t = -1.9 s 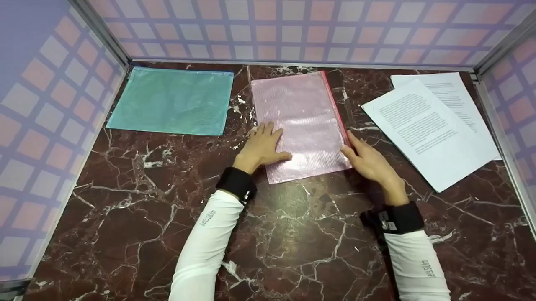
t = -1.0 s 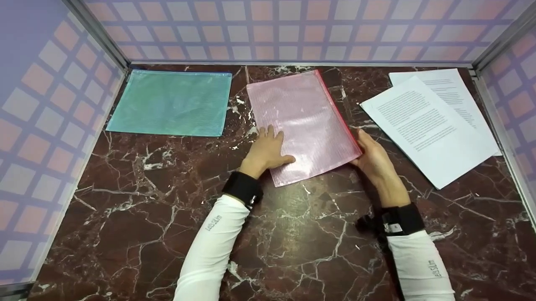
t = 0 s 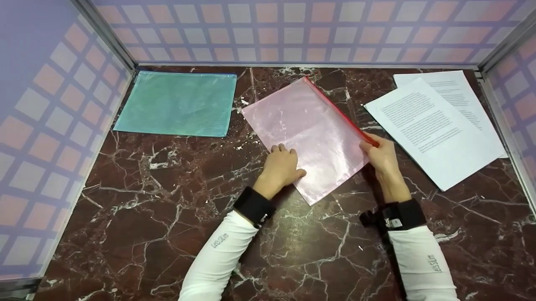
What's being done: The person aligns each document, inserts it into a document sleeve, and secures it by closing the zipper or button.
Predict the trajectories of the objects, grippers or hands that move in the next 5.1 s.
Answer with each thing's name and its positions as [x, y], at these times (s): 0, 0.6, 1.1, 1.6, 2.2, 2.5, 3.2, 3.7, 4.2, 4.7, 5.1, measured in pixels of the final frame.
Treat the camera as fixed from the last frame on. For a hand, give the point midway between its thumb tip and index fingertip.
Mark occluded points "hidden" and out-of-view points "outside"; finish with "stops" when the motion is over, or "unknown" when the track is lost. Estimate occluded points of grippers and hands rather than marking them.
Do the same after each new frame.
pink mesh document sleeve with red zipper: [308, 138] [312, 138] [316, 142] [316, 150] [310, 158] [310, 160] [308, 158] [311, 150] [311, 141] [317, 142] [318, 143]
left hand: [295, 158] [290, 159] [283, 137] [266, 113] [258, 105] [258, 111] [263, 115] [261, 109] [261, 111] [273, 115] [275, 118]
right hand: [356, 134] [361, 131] [365, 128] [363, 129] [361, 131] [360, 129] [357, 123] [364, 113] [344, 119] [315, 126] [298, 134]

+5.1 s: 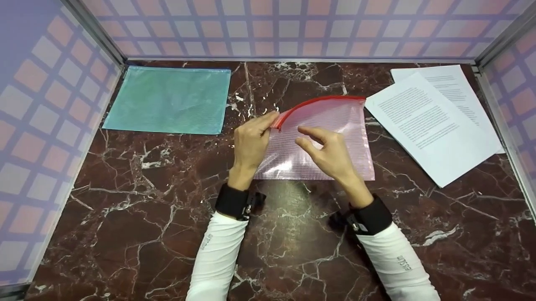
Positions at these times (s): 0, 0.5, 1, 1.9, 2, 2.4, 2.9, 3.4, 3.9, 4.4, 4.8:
left hand: [272, 114] [275, 116] [278, 118] [279, 118] [279, 119] [278, 119] [279, 119] [281, 120] [279, 119] stops
right hand: [295, 131] [284, 132] [278, 129] [285, 130] [285, 130] [286, 129] [290, 125] [304, 116] [313, 112] [324, 108] [336, 106]

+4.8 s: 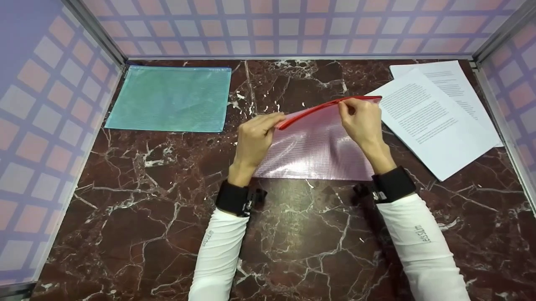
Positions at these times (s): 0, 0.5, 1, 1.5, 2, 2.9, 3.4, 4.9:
pink mesh document sleeve with red zipper: [321, 142] [319, 141] [317, 142] [317, 142] [315, 142] [312, 143] [311, 143] [317, 152]
left hand: [278, 116] [274, 115] [270, 114] [268, 115] [264, 114] [261, 113] stops
right hand: [337, 102] [347, 100] [355, 99] [364, 98] [373, 98] [385, 100] [385, 98] [335, 113]

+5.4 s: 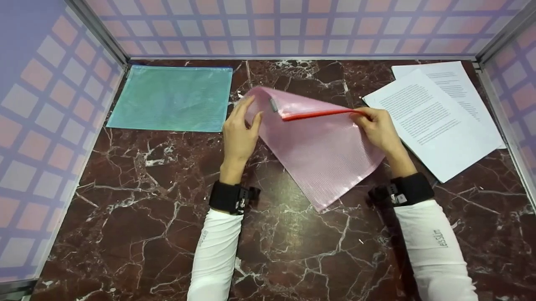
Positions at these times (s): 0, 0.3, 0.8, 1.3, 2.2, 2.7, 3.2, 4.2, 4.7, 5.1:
pink mesh document sleeve with red zipper: [321, 145] [314, 123] [319, 107] [312, 101] [302, 123] [299, 131] [296, 132] [291, 126] stops
left hand: [255, 102] [260, 105] [284, 123] [273, 123] [265, 134] [260, 139] [255, 133] [274, 148] stops
right hand: [346, 112] [354, 113] [356, 113] [349, 123] [340, 139] [338, 143] [333, 146] [321, 151] [343, 140] [382, 133]

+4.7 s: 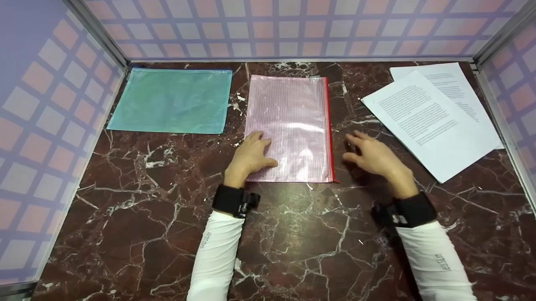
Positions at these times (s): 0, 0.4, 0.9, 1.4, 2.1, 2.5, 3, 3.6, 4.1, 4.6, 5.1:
white printed paper document: [427, 123] [427, 123] [426, 124] [412, 130] [395, 134] [395, 134] [395, 134] [395, 134] [392, 136] [386, 138] [384, 138]
right hand: [342, 142] [380, 134] [380, 140] [360, 141] [350, 135] [390, 123] [414, 128] [410, 131] [408, 138] [402, 142] [407, 133]

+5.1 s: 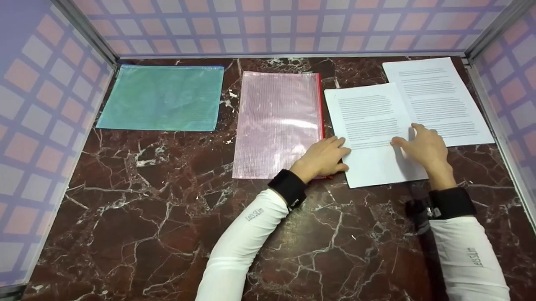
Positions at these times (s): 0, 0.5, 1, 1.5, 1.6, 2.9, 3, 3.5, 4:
white printed paper document: [377, 134] [373, 136] [371, 137] [372, 136] [371, 137] [365, 103] [357, 103] [333, 106] [338, 103]
left hand: [346, 156] [338, 158] [335, 160] [334, 160] [334, 160] [308, 122] [306, 121] [297, 117] [300, 118]

